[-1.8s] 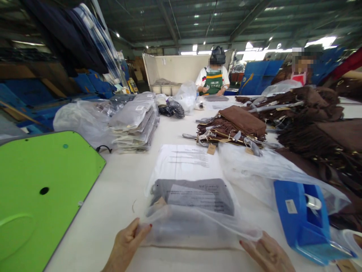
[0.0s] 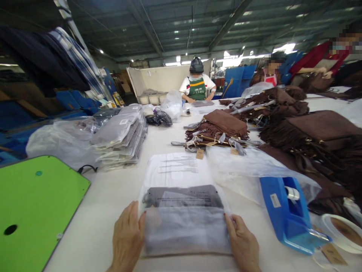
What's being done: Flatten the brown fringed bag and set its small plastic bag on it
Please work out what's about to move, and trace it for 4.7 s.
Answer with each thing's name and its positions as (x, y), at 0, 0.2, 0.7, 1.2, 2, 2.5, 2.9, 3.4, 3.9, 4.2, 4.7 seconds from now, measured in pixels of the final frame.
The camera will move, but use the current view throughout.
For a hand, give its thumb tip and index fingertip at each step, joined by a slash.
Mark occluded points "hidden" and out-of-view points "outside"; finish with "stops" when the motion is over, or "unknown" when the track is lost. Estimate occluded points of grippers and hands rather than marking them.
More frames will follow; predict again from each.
fringed bag packed in translucent plastic: (184, 218) (184, 218) (183, 217) (184, 213) (181, 208) (181, 209) (185, 218) (179, 220) stops
left hand: (148, 212)/(144, 203) (187, 217)/(189, 197) (192, 216)/(195, 197) (190, 214)/(195, 198) (188, 213)/(194, 200) (189, 214)/(193, 200) (191, 215)/(195, 199) (192, 217)/(194, 198) (193, 217)/(194, 197) (193, 216)/(194, 197) (155, 208)/(158, 194)
right hand: (227, 217)/(228, 220) (228, 217)/(229, 220) (230, 210)/(227, 206) (233, 211)/(230, 210) (308, 213)/(305, 224) (321, 257)/(308, 257) unknown

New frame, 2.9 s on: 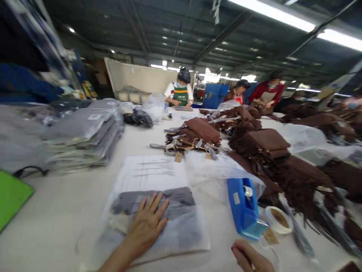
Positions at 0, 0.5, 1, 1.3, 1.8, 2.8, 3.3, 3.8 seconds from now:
fringed bag packed in translucent plastic: (156, 223) (149, 226) (151, 224) (148, 223) (149, 224) (153, 223) (153, 223) (146, 227)
left hand: (162, 219)/(167, 202) (163, 221)/(166, 201) (163, 221)/(166, 200) (163, 220)/(166, 200) (120, 217)/(126, 201) (108, 224)/(121, 219) (108, 223)/(123, 218) (118, 218)/(122, 202)

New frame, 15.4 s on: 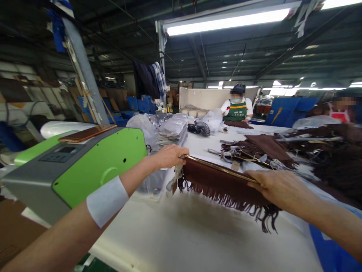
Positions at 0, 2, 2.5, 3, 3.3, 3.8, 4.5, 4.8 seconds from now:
brown fringed bag: (222, 185) (229, 203) (233, 191) (226, 167) (215, 198) (212, 234) (219, 235) (219, 235)
small plastic bag holding a strap: (174, 180) (167, 198) (164, 194) (164, 181) (153, 184) (131, 221) stops
left hand: (184, 162)/(185, 162) (189, 177)/(189, 178) (187, 173)/(187, 172) (190, 153)/(188, 159) (170, 187)/(181, 181) (144, 229)/(170, 209) (151, 246)/(176, 226) (195, 264)/(211, 242)

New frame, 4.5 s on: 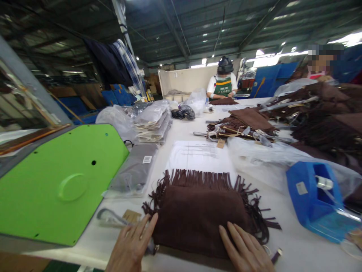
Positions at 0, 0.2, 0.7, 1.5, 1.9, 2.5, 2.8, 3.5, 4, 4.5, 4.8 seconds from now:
brown fringed bag: (201, 215) (201, 216) (198, 212) (200, 211) (200, 209) (194, 212) (189, 214) (197, 210) stops
small plastic bag holding a strap: (116, 220) (116, 220) (116, 220) (116, 220) (116, 220) (116, 220) (116, 220) (111, 226) (136, 243) (137, 250) (145, 251)
left hand: (132, 244)/(154, 219) (180, 248)/(193, 225) (215, 240)/(227, 229) (210, 234)/(225, 223) (208, 228)/(222, 215) (218, 244)/(223, 231) (210, 239)/(218, 231) (137, 225)/(142, 216) (138, 232)/(140, 213) (142, 252)/(140, 236) (146, 250)/(142, 259)
right hand: (238, 248)/(221, 230) (238, 248)/(221, 228) (256, 253)/(246, 238) (275, 239)/(265, 227) unknown

